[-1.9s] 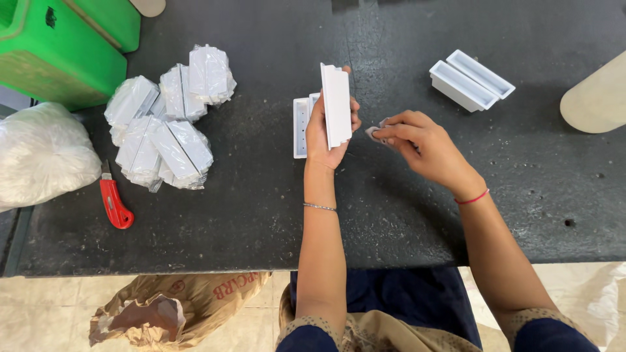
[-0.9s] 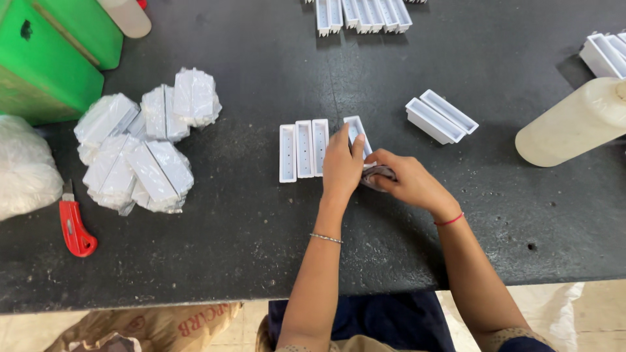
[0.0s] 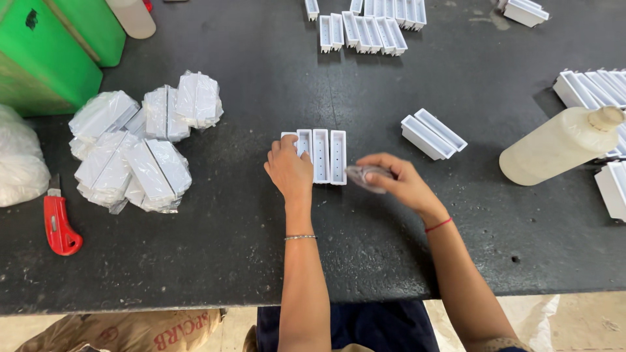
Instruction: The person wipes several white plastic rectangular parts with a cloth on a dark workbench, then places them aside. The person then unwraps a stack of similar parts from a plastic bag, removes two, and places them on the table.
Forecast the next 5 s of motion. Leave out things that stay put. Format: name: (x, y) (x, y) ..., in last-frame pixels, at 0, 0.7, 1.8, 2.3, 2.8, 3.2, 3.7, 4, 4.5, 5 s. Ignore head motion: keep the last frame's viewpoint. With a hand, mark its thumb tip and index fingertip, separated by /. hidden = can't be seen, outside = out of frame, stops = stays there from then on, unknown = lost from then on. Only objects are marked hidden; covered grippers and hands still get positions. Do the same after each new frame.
small grey cloth: (366, 178) (364, 151) (386, 141) (400, 139) (401, 139) (407, 139) (409, 138) (410, 135) (398, 106) (383, 92)
white rectangular plastic part: (289, 139) (289, 139) (289, 139) (289, 139) (307, 147) (312, 145) (310, 140) (302, 118) (305, 48) (316, 14)
white rectangular plastic part: (305, 145) (305, 145) (305, 145) (305, 145) (321, 149) (326, 148) (321, 144) (313, 122) (315, 53) (325, 17)
left hand: (303, 155)/(296, 141) (546, 284)/(586, 285) (449, 162)/(454, 148) (327, 173)/(321, 161) (339, 159)/(322, 148) (347, 161)/(335, 157) (342, 152)/(334, 155) (333, 127)/(325, 129) (329, 48)/(320, 50) (337, 4)/(326, 10)
right hand: (368, 177)/(361, 164) (373, 144)/(367, 136) (400, 142)/(389, 136) (412, 132)/(402, 126) (413, 131)/(403, 127) (418, 129)/(406, 125) (421, 130)/(409, 126) (422, 127)/(410, 123) (404, 100)/(399, 97) (388, 86)/(383, 86)

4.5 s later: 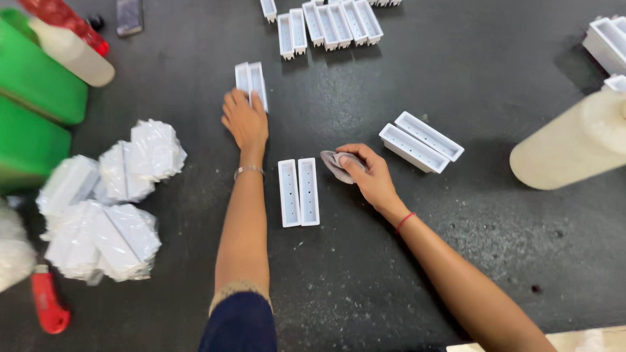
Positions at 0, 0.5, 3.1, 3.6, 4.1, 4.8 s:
small grey cloth: (337, 166) (326, 139) (348, 222) (357, 222) (361, 211) (361, 207)
white rectangular plastic part: (308, 192) (308, 192) (308, 192) (308, 192) (331, 183) (281, 150)
white rectangular plastic part: (243, 82) (256, 29) hidden hidden hidden hidden
white rectangular plastic part: (257, 84) (268, 29) hidden hidden hidden hidden
white rectangular plastic part: (289, 193) (289, 193) (289, 193) (289, 193) (308, 182) (264, 153)
left hand: (255, 92)/(247, 95) (264, 22)/(255, 30) outside outside/(435, 314) (336, 264)/(311, 245) (287, 195)/(276, 179)
right hand: (342, 160)/(338, 152) (329, 132)/(326, 129) (355, 214)/(349, 206) (366, 211)/(360, 204) (370, 199)/(363, 193) (368, 196)/(361, 190)

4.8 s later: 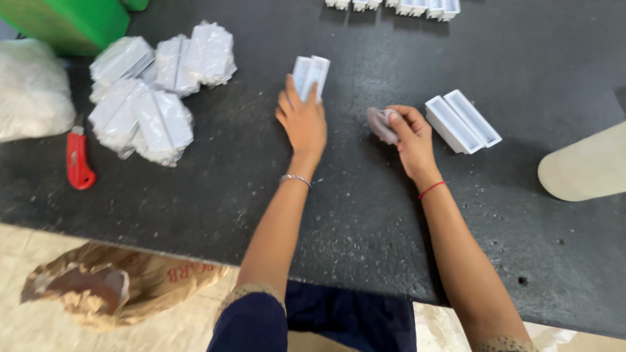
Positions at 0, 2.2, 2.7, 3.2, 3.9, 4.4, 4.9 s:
small grey cloth: (382, 124) (353, 82) (348, 83) (330, 85) (452, 71) (459, 68) (371, 80)
white rectangular plastic part: (318, 78) outside stops
white rectangular plastic part: (301, 76) outside outside stops
white rectangular plastic part: (453, 125) (453, 125) (453, 125) (453, 125) (453, 125) (410, 100) (352, 104)
left hand: (320, 102)/(316, 83) outside outside (289, 23)/outside (388, 111)/(366, 64) (422, 121)/(401, 66) (347, 128)/(329, 69)
right hand: (393, 115)/(387, 111) (358, 74)/(355, 75) (351, 76)/(349, 76) (333, 78)/(331, 76) (459, 63)/(464, 61) (468, 64)/(470, 60) (382, 72)/(382, 69)

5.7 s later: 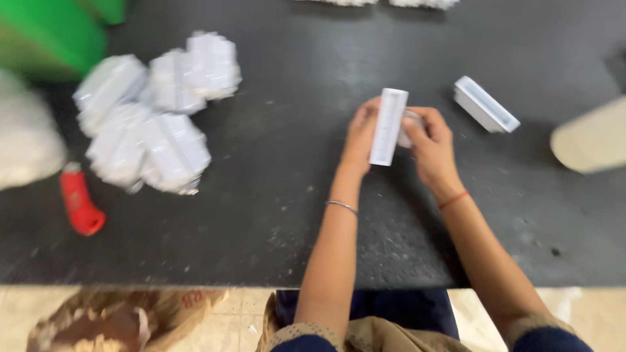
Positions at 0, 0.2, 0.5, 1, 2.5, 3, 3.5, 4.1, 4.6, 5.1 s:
small grey cloth: (409, 128) (415, 125) (440, 115) (423, 116) (430, 121) (360, 175) (356, 178) (413, 137) (398, 147) (376, 173)
white rectangular plastic part: (388, 127) (385, 136) (386, 138) (391, 153) (387, 152) (320, 128) (326, 128) (387, 143) (384, 144) (338, 133)
left hand: (377, 105)/(385, 102) (374, 108)/(393, 117) (382, 108)/(400, 118) (392, 122)/(399, 115) (382, 121)/(393, 116) (294, 112)/(312, 109) (295, 115)/(303, 100) (371, 114)/(381, 107) (370, 115)/(377, 107) (316, 111)/(333, 111)
right hand: (409, 120)/(406, 115) (429, 119)/(423, 114) (458, 109)/(448, 97) (421, 133)/(421, 113) (424, 141)/(415, 126) (371, 187)/(358, 178) (364, 182)/(355, 168) (420, 137)/(420, 121) (398, 158)/(391, 146) (383, 183)/(373, 176)

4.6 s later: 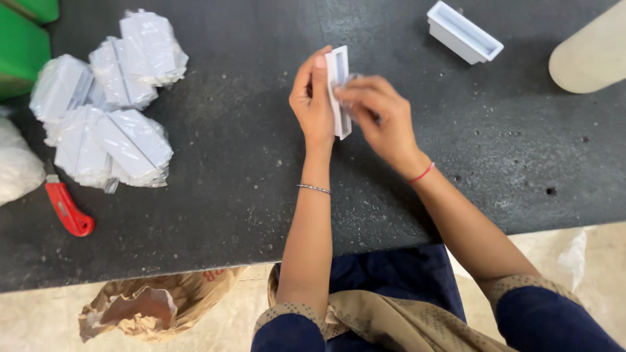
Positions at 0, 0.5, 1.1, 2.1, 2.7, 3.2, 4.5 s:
small grey cloth: (350, 93) (335, 125) (329, 125) outside outside outside (491, 79)
white rectangular plastic part: (339, 92) (295, 88) (300, 78) outside outside hidden outside
left hand: (318, 62)/(327, 52) (265, 69)/(286, 65) (270, 66)/(280, 49) (288, 36)/(303, 27) (292, 32)/(304, 25) (282, 50)/(291, 40) (238, 64)/(247, 47)
right hand: (353, 106)/(341, 94) (344, 134)/(331, 129) (335, 131)/(322, 111) outside outside outside (485, 72)/(476, 38)

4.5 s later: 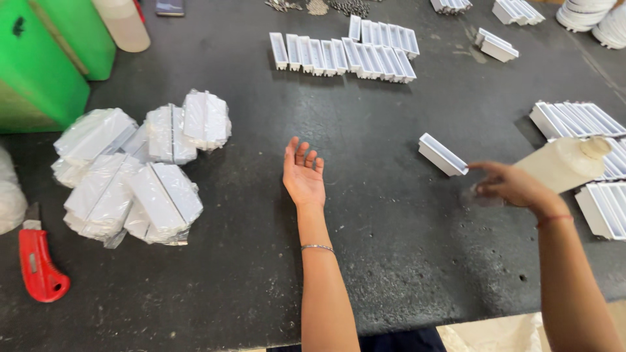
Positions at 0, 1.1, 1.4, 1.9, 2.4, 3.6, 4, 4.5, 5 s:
small grey cloth: (481, 196) (379, 164) (352, 194) (377, 170) hidden (399, 157) (364, 181) (357, 192) (391, 168)
white rectangular plastic part: (442, 155) (352, 128) (324, 157) (310, 167) (299, 169) (351, 191) (334, 181) (323, 178) (320, 182)
left hand: (287, 151)/(294, 139) (313, 140)/(325, 132) (303, 144)/(319, 135) (299, 147)/(312, 145) (288, 149)/(303, 151) (369, 160)/(373, 156) (344, 154)/(349, 151) (334, 151)/(340, 147) (334, 150)/(341, 149)
right hand: (477, 190)/(467, 165) (381, 157)/(377, 146) (351, 189)/(342, 180) (384, 164)/(377, 156) (427, 125)/(417, 118) (405, 166)/(406, 152) (368, 193)/(364, 180) (368, 205)/(359, 195) (393, 180)/(391, 168)

